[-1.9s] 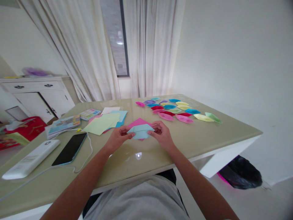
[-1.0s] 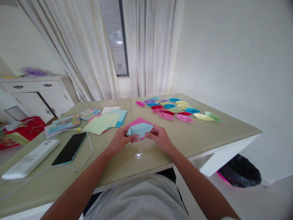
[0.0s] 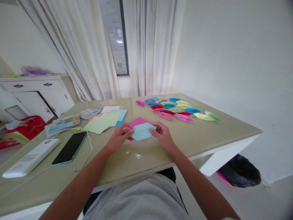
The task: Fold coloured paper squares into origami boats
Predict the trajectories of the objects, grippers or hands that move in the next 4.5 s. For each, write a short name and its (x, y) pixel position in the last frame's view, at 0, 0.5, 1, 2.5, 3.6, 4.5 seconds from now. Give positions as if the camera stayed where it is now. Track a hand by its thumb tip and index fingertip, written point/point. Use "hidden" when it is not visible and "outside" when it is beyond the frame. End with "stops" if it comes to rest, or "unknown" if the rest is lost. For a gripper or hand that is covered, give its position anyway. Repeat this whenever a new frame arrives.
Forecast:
light blue origami boat: (142, 131) (142, 131) (141, 132) (143, 141) stops
left hand: (135, 130)/(132, 129) (136, 132)/(136, 133) (136, 134)/(136, 135) (136, 142)/(141, 141) (139, 140)/(140, 141) (139, 144)/(141, 145)
right hand: (149, 129)/(150, 127) (149, 130)/(150, 126) (145, 134)/(146, 133) (155, 144)/(144, 142) (149, 142)/(148, 144) (151, 139)/(149, 141)

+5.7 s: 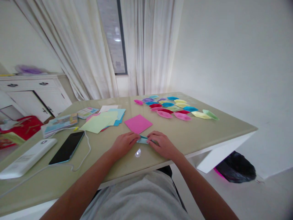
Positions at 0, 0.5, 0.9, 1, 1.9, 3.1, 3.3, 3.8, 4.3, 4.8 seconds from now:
right hand: (147, 141)/(146, 142) (147, 143)/(147, 144) (149, 140)/(149, 143) (149, 140)/(150, 142) (150, 139)/(148, 138) (150, 138)/(148, 139) (150, 139)/(148, 138) (151, 136)/(149, 138) stops

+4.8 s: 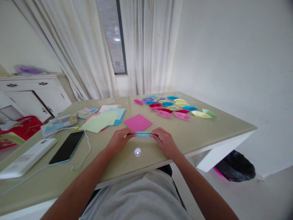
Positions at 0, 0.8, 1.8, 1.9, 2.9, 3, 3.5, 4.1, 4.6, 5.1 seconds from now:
left hand: (135, 134)/(136, 135) (133, 134)/(134, 132) (136, 136)/(135, 134) (135, 135)/(134, 134) (139, 143)/(140, 146) (139, 143)/(140, 146) (139, 141)/(140, 145) (136, 137)/(135, 138) (134, 135)/(134, 136) (132, 135)/(133, 135)
right hand: (152, 134)/(150, 137) (153, 133)/(152, 134) (154, 133)/(154, 135) (153, 134)/(153, 135) (147, 142)/(146, 143) (146, 143)/(145, 142) (147, 140)/(147, 142) (152, 135)/(153, 140) (154, 134)/(154, 139) (155, 134)/(155, 138)

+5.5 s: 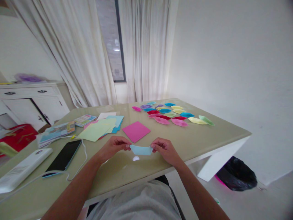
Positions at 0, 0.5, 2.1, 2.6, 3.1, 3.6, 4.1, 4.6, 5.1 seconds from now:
light blue origami boat: (141, 150) (140, 144) (139, 109) (157, 110) (175, 111) (194, 113) stops
pale green paper square: (97, 130) (97, 130) (97, 130) (97, 130) (97, 130) (97, 130) (94, 130) (101, 127) (138, 125)
left hand: (131, 145)/(131, 146) (130, 140)/(132, 142) (135, 146)/(139, 141) (134, 147)/(138, 141) (134, 147)/(137, 141) (136, 146)/(138, 145) (116, 131)/(114, 126) (105, 133)/(101, 130) (134, 138)/(136, 132)
right hand: (151, 144)/(151, 147) (153, 146)/(146, 146) (134, 111)/(135, 111) unknown

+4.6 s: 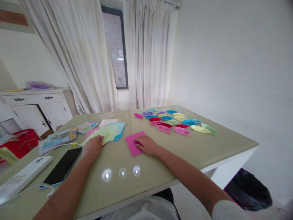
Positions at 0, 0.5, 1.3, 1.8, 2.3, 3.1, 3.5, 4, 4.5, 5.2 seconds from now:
bright pink paper square: (136, 143) (136, 143) (112, 124) (118, 136) stops
pale green paper square: (102, 135) (138, 133) (140, 143) (141, 145) (147, 166) (141, 168) (143, 165) (143, 161) (152, 183) (153, 193)
left hand: (105, 141)/(102, 137) (135, 147)/(137, 141) (106, 133)/(102, 130) (113, 140)/(106, 146) (142, 203)/(148, 171) (131, 168)/(133, 162) (141, 165)/(139, 159) (143, 158)/(138, 163) (152, 168)/(152, 167) (151, 165)/(150, 173)
right hand: (135, 146)/(133, 142) (145, 128)/(145, 127) (145, 132)/(146, 130) (143, 136)/(144, 133) (155, 158)/(153, 154) (148, 163)/(151, 167) (148, 157)/(149, 160) (150, 154)/(150, 147) (155, 163)/(156, 159) (159, 170)/(159, 162)

